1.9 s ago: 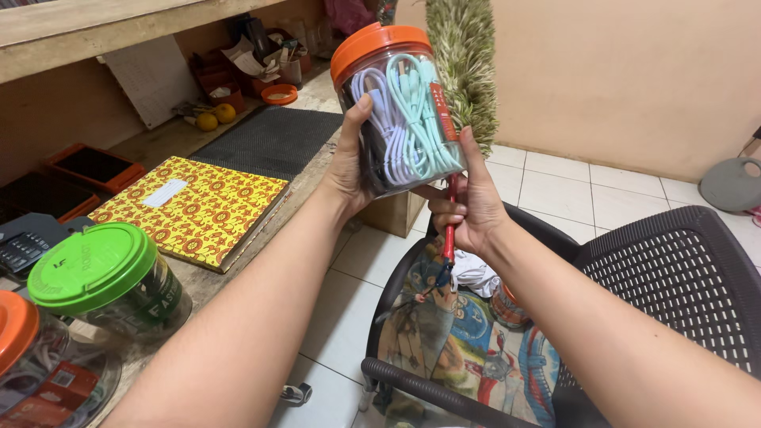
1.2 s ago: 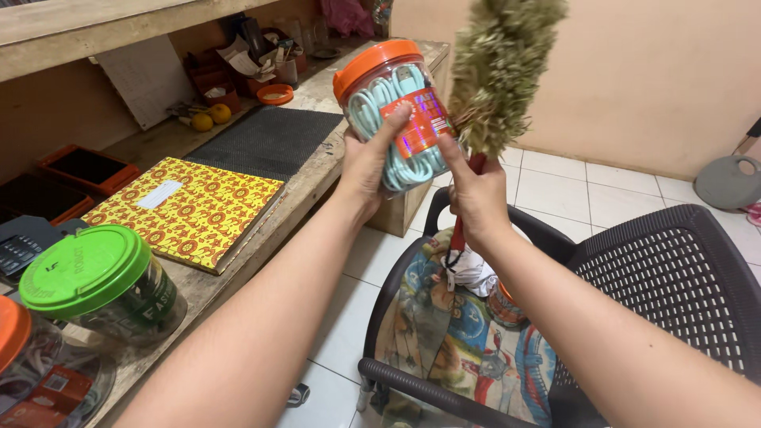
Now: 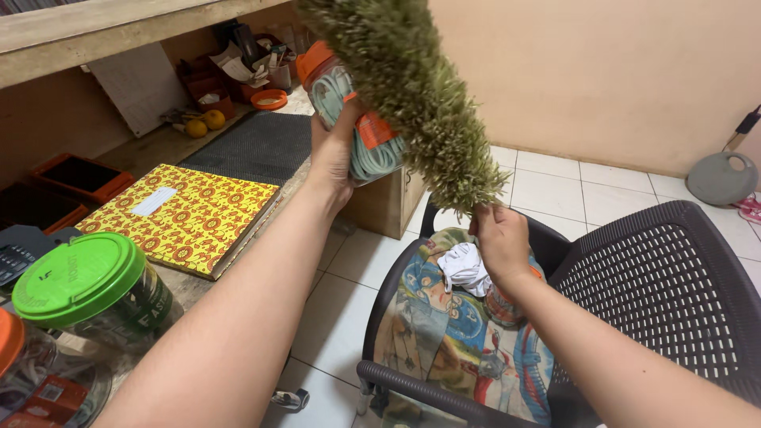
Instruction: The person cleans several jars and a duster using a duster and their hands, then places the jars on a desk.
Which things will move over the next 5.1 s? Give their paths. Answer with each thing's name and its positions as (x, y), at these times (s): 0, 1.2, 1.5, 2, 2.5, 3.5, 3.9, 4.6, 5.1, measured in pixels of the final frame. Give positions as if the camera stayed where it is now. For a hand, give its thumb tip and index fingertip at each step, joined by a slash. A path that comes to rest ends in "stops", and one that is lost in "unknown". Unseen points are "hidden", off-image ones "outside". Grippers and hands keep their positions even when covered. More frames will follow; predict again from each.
clear cable jar with orange lid: (351, 119) (373, 151) (374, 154) (371, 157) (368, 162) (366, 157) (359, 116) (349, 125) (344, 128)
green fluffy duster with red handle: (410, 95) (432, 95) (434, 101) (425, 100) (414, 102) (428, 110) (436, 174) (431, 187) (433, 190)
left hand: (357, 99)/(343, 98) (397, 168)/(335, 109) (397, 174)/(337, 114) (393, 174)/(336, 118) (391, 177)/(335, 123) (387, 167)/(331, 125) (366, 114)/(332, 107) (384, 139)/(308, 102) (378, 143)/(302, 100)
right hand: (480, 202)/(476, 231) (545, 175)/(550, 207) (545, 186)/(554, 220) (536, 182)/(549, 220) (524, 182)/(537, 219) (514, 174)/(535, 215) (480, 204)/(491, 250) (475, 181)/(520, 218) (487, 184)/(531, 221)

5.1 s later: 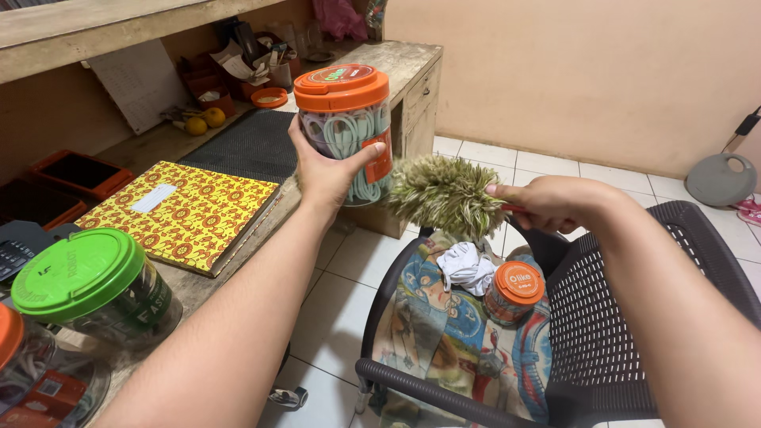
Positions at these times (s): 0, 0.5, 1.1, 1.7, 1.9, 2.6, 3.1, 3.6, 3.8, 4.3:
clear cable jar with orange lid: (346, 134) (347, 139) (343, 148) (314, 177) (302, 188) (226, 203) (220, 207) (233, 205) stops
green fluffy duster with red handle: (434, 194) (425, 201) (429, 209) (430, 117) (392, 141) (299, 203) (295, 204) (352, 195) (387, 189) (500, 221)
left hand: (379, 148)/(305, 108) (380, 154)/(308, 113) (374, 164)/(304, 125) (344, 187)/(275, 155) (331, 198)/(259, 169) (266, 211)/(182, 204) (264, 218)/(177, 224) (342, 220)/(327, 210) (370, 209)/(364, 207) (459, 236)/(459, 236)
right hand: (487, 187)/(532, 223) (489, 196)/(539, 225) (485, 207)/(526, 237) (451, 182)/(470, 202) (420, 209)/(439, 229) (349, 269)/(375, 287) (346, 268)/(372, 286) (393, 260)/(413, 283) (422, 261)/(442, 284) (528, 299)/(544, 329)

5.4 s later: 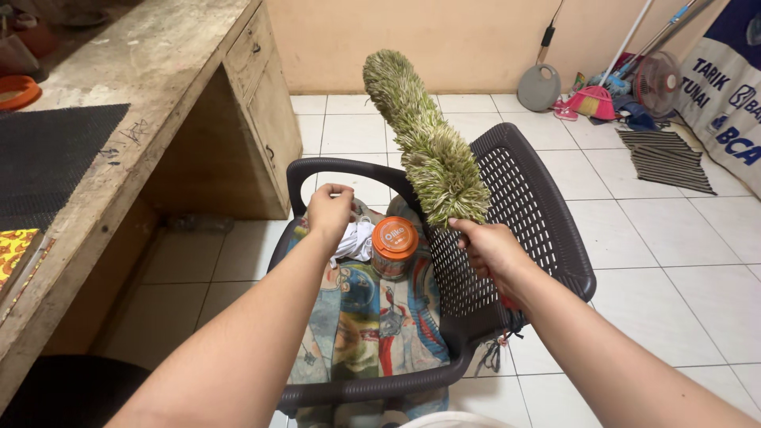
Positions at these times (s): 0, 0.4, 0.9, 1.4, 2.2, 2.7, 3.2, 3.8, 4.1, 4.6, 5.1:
green fluffy duster with red handle: (430, 145) (431, 134) (449, 138) (451, 133) (456, 123) (429, 58) outside (367, 4) outside outside outside
clear cable jar with orange lid: (394, 247) (394, 247) (418, 191) (421, 179) (413, 178) (385, 132) (348, 38) (349, 36) (351, 30) outside outside
left hand: (349, 192)/(349, 193) (382, 194)/(378, 195) (412, 202)/(382, 177) (432, 214)/(413, 158) (425, 199)/(402, 152) (406, 160)/(379, 104) (375, 78)/(347, 18) (363, 58)/outside (367, 60)/outside (351, 17)/outside (320, 15)/outside
right hand: (454, 222)/(465, 246) (457, 206)/(467, 227) (468, 204)/(477, 225) (469, 199)/(477, 219) (472, 191)/(479, 213) (455, 149)/(460, 172) (406, 72)/(410, 91) (379, 88)/(378, 106) (383, 92)/(376, 102) (364, 77)/(347, 81) (350, 64)/(339, 77)

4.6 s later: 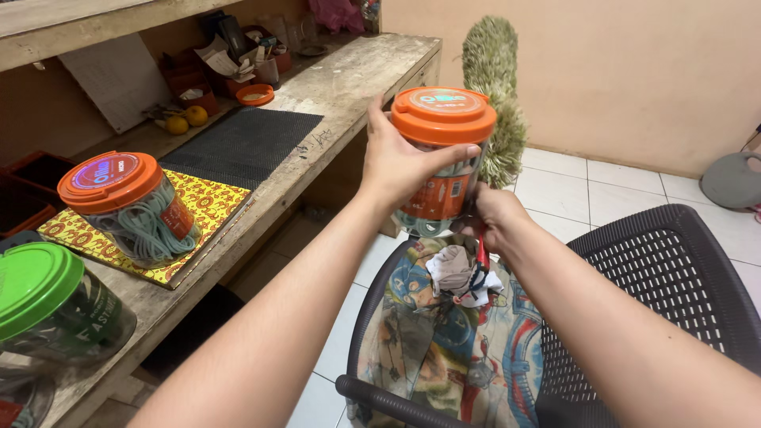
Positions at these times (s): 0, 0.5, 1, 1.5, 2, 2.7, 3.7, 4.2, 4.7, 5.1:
green fluffy duster with red handle: (497, 105) (493, 104) (479, 90) (484, 63) (400, 96) (413, 109) (402, 127) (426, 113) (436, 114) (406, 123)
clear cable jar with orange lid: (438, 160) (429, 159) (417, 157) (377, 150) (376, 172) (373, 177) (379, 188) stops
left hand: (469, 153)/(380, 94) (438, 152)/(384, 107) (447, 175)/(382, 118) (410, 169)/(333, 108) (406, 184)/(337, 126) (402, 188)/(340, 135) (408, 191)/(345, 141) stops
right hand: (472, 187)/(453, 187) (460, 175)/(446, 184) (466, 177)/(454, 186) (535, 110)/(514, 144) (556, 140)/(569, 173) (565, 143)/(584, 176) (582, 156)/(587, 180) (570, 143)/(591, 179) (576, 143)/(588, 180) (583, 159)/(594, 185)

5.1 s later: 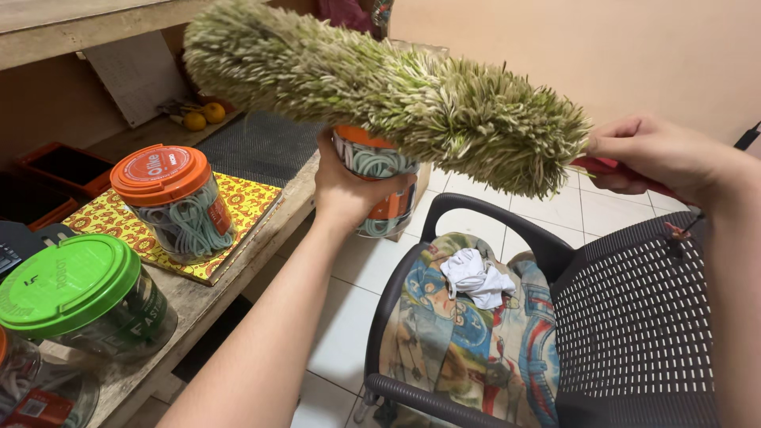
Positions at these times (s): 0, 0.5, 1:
green fluffy duster with red handle: (404, 101) (453, 91) (478, 61)
clear cable jar with orange lid: (379, 172) (373, 154) (418, 134)
left hand: (410, 180)/(342, 123) (404, 169)/(335, 107) (436, 145)/(379, 97)
right hand: (588, 152)/(596, 178) (510, 147)/(511, 174) (477, 142)/(465, 153)

